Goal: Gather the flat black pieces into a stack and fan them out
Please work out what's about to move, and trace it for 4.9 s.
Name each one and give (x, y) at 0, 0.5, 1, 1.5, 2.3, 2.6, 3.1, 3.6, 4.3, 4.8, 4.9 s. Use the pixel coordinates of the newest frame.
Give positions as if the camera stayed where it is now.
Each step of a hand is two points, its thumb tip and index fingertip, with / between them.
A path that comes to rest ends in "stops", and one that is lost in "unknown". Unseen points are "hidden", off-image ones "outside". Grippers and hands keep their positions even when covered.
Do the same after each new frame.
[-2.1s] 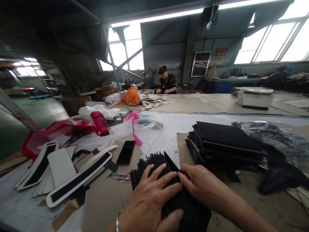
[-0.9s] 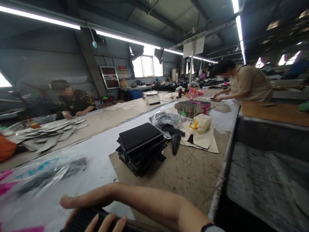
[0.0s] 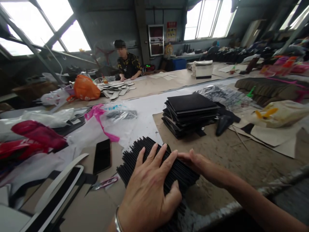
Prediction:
stack of flat black pieces: (157, 173) (160, 185) (167, 188) (169, 183) (169, 184) (167, 183) (165, 181) (167, 180) (166, 181) (163, 183) (162, 182)
left hand: (175, 185)/(178, 152) (171, 187)/(179, 159) (170, 186)/(177, 159) (170, 186)/(177, 159) (171, 186)/(177, 159) (171, 186)/(178, 157) stops
right hand: (187, 151)/(170, 155) (193, 177)/(179, 166) (200, 171)/(188, 161) (204, 171)/(190, 166) (202, 177)/(189, 169) (200, 180)/(189, 171) (193, 176)/(189, 172) (198, 173)/(185, 169) (192, 179)/(184, 172) (194, 176)/(183, 170) (195, 175)/(183, 169)

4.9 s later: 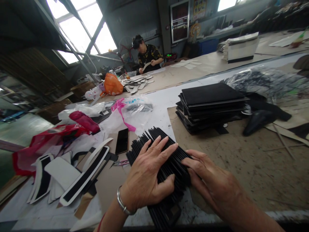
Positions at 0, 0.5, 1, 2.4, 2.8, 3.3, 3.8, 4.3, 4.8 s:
left hand: (171, 176)/(178, 146) (168, 178)/(175, 147) (167, 180)/(173, 148) (168, 176)/(171, 147) (169, 176)/(171, 146) (166, 171)/(170, 146) (164, 163)/(168, 143) stops
right hand: (194, 170)/(183, 162) (197, 168)/(183, 162) (188, 174)/(184, 163) (190, 175)/(175, 167) (180, 190)/(176, 167) (183, 185)/(176, 168) (189, 184)/(175, 176) (184, 190)/(172, 179) (187, 187)/(171, 184)

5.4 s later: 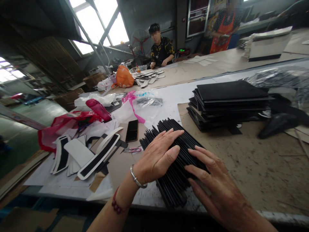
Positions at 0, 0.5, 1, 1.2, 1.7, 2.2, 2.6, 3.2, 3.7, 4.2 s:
stack of flat black pieces: (173, 158) (173, 159) (173, 159) (173, 159) (173, 157) (173, 157) (173, 157) (165, 161) stops
few black pieces with tan panel: hidden hidden hidden hidden hidden hidden hidden (203, 137) (205, 143) (205, 143)
right hand: (195, 178)/(186, 169) (191, 179)/(184, 171) (192, 176)/(184, 171) (193, 175)/(182, 169) (195, 176)/(180, 173) (189, 179)/(181, 172) (190, 181)/(175, 181) (189, 191)/(173, 187) (180, 199)/(173, 190) (184, 199)/(169, 197)

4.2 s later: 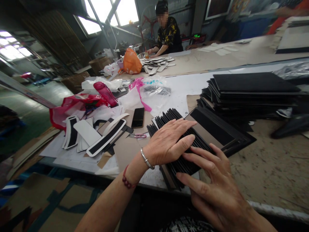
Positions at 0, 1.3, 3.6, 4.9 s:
stack of flat black pieces: (176, 148) (176, 135) (172, 155) (177, 148)
flat black piece: (253, 83) (248, 78) (147, 231) (142, 186)
left hand: (193, 137)/(197, 124) (191, 144)/(197, 130) (192, 146)/(195, 133) (185, 141)/(194, 142)
right hand: (193, 182)/(179, 178) (252, 90)/(256, 78) outside (155, 164)/(152, 162)

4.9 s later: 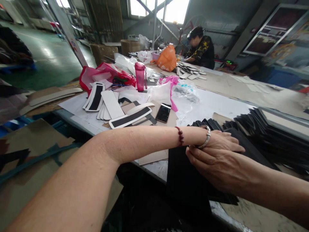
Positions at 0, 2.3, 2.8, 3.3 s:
stack of flat black pieces: (215, 158) (215, 161) (216, 164) (211, 164)
flat black piece: (187, 180) (193, 173) (184, 144) (181, 149)
flat black piece with tan panel: (287, 126) hidden hidden (171, 108)
left hand: (233, 156)/(240, 160) (251, 175)/(247, 154) (256, 171)/(240, 153) (259, 175)/(240, 155)

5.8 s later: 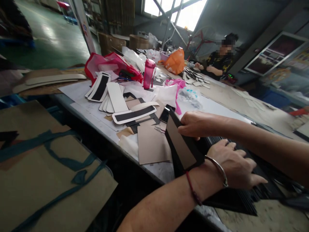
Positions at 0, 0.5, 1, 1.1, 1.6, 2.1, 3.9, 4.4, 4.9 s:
stack of flat black pieces: (222, 174) (221, 173) (219, 172) (218, 174) (217, 174) (230, 171) (225, 171) hidden hidden
flat black piece with tan panel: (182, 145) (188, 150) (193, 154) (193, 151) (196, 145) (201, 160) (205, 160) (181, 160) (163, 160)

